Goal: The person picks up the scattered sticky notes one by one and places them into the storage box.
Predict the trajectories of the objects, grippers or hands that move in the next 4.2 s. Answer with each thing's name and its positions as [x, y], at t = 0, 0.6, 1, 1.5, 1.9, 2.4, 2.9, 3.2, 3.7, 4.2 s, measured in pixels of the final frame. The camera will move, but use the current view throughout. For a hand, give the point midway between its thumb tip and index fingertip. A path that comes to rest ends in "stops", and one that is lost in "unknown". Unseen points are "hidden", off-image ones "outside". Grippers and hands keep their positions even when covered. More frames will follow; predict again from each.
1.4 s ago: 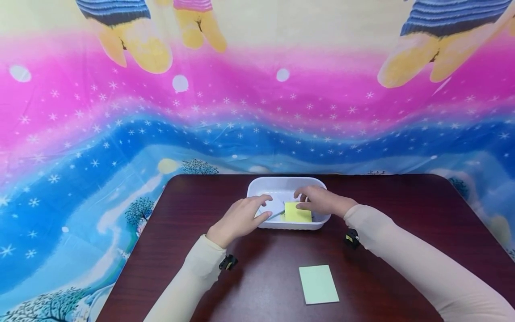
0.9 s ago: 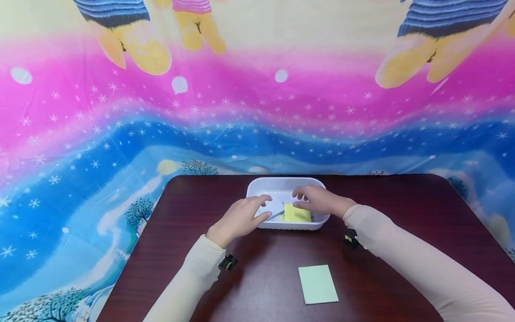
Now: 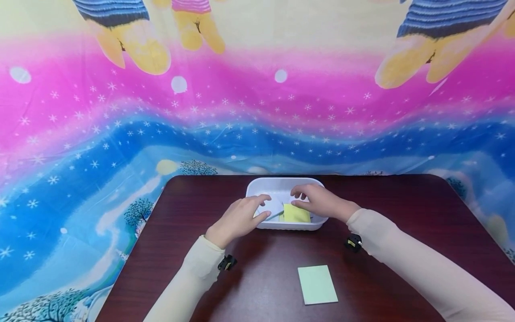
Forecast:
left hand: [273, 208] [272, 210] [273, 213] [276, 218] [279, 221] [280, 224] [283, 230] [288, 234] [295, 241] [302, 248]
right hand: [293, 201] [296, 205] [297, 210] [303, 217] [306, 223] [312, 231] [316, 238] [319, 242] [322, 245] [324, 249]

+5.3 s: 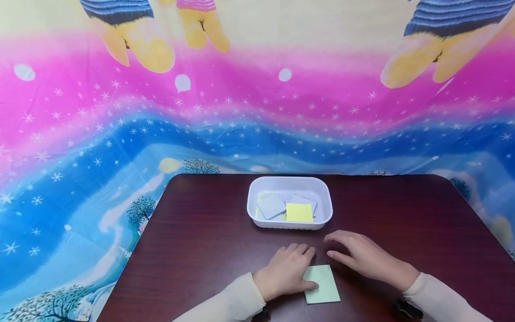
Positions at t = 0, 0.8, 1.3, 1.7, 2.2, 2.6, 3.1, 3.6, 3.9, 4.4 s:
light green sticky note pad: [320, 284] [320, 284] [320, 284] [320, 283] [320, 284] [319, 286] [317, 284] [313, 277] [311, 273] [307, 266]
left hand: [319, 270] [319, 282] [317, 285] [318, 284] [318, 285] [318, 283] [317, 279] [316, 272] [314, 269] [310, 262]

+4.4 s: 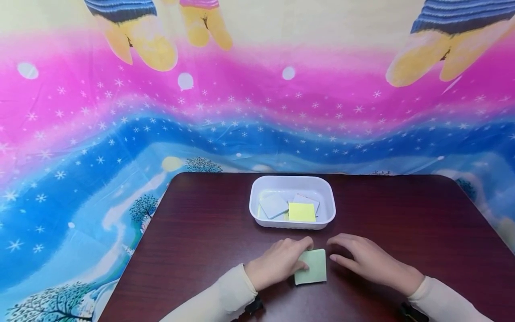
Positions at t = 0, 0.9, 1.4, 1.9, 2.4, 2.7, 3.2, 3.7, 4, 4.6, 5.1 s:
light green sticky note pad: [310, 267] [304, 252] [301, 245] [298, 237] [295, 229] [294, 225] [290, 216] [286, 208] [284, 205] [279, 199] [279, 196]
left hand: [313, 262] [306, 247] [303, 240] [300, 231] [296, 223] [294, 218] [291, 210] [286, 203] [284, 199] [279, 194] [279, 191]
right hand: [331, 252] [330, 244] [327, 239] [326, 235] [326, 233] [325, 231] [324, 227] stops

